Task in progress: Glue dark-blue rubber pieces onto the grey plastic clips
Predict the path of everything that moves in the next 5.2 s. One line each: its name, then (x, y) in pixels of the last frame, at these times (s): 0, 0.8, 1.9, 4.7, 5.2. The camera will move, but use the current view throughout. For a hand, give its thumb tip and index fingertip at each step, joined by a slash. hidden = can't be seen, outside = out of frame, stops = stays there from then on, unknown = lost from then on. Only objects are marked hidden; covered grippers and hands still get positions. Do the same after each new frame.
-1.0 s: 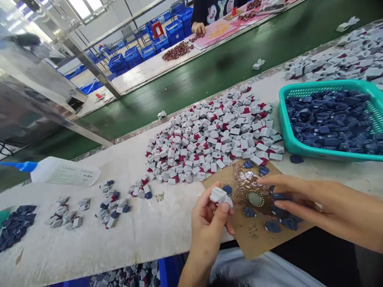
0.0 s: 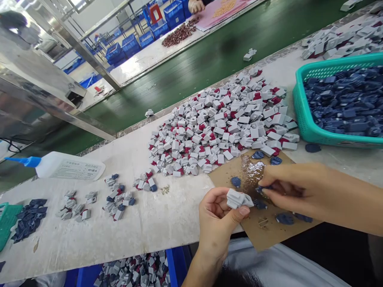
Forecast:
grey plastic clip: (239, 199) (246, 205) (242, 203) hidden hidden
grey plastic clip: (149, 113) (149, 113) (149, 113) (165, 94) (162, 126)
dark-blue rubber piece: (262, 189) hidden (253, 219) hidden hidden
left hand: (251, 206)/(234, 194) (260, 213)/(240, 203) (232, 198)/(245, 198) (168, 92)/(166, 93) (165, 135)/(162, 131)
right hand: (266, 188)/(275, 197) (254, 203)/(274, 214) (250, 220)/(255, 221) unknown

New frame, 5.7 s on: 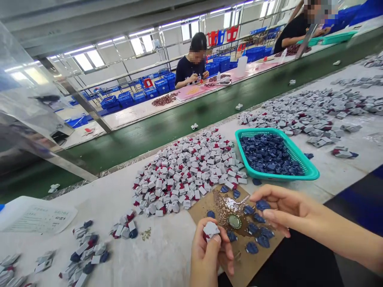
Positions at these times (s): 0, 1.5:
grey plastic clip: (211, 230) (200, 218)
left hand: (225, 229)/(217, 224) (206, 225)/(200, 211)

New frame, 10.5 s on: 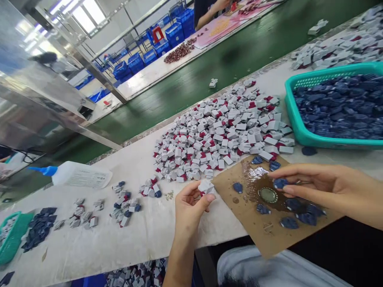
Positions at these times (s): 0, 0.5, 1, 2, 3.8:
grey plastic clip: (206, 187) (229, 202) (233, 206) (250, 213) (157, 112)
dark-blue rubber piece: (281, 183) (266, 196) (265, 197) (259, 204) hidden
left hand: (216, 194)/(207, 182) (237, 207)/(228, 196) (244, 211)/(232, 206) (258, 217)/(247, 210) (161, 113)/(156, 110)
right hand: (280, 188)/(266, 178) (288, 195)/(268, 200) (269, 194)/(265, 203) (259, 208)/(263, 213) unknown

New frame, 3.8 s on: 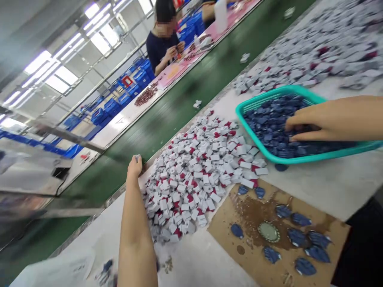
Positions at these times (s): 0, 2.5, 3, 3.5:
grey plastic clip: hidden (250, 269) (258, 276) outside
dark-blue rubber piece: hidden (270, 237) (281, 257) (294, 283)
left hand: (142, 157)/(136, 155) (264, 278)/(252, 267) outside/(258, 275) outside

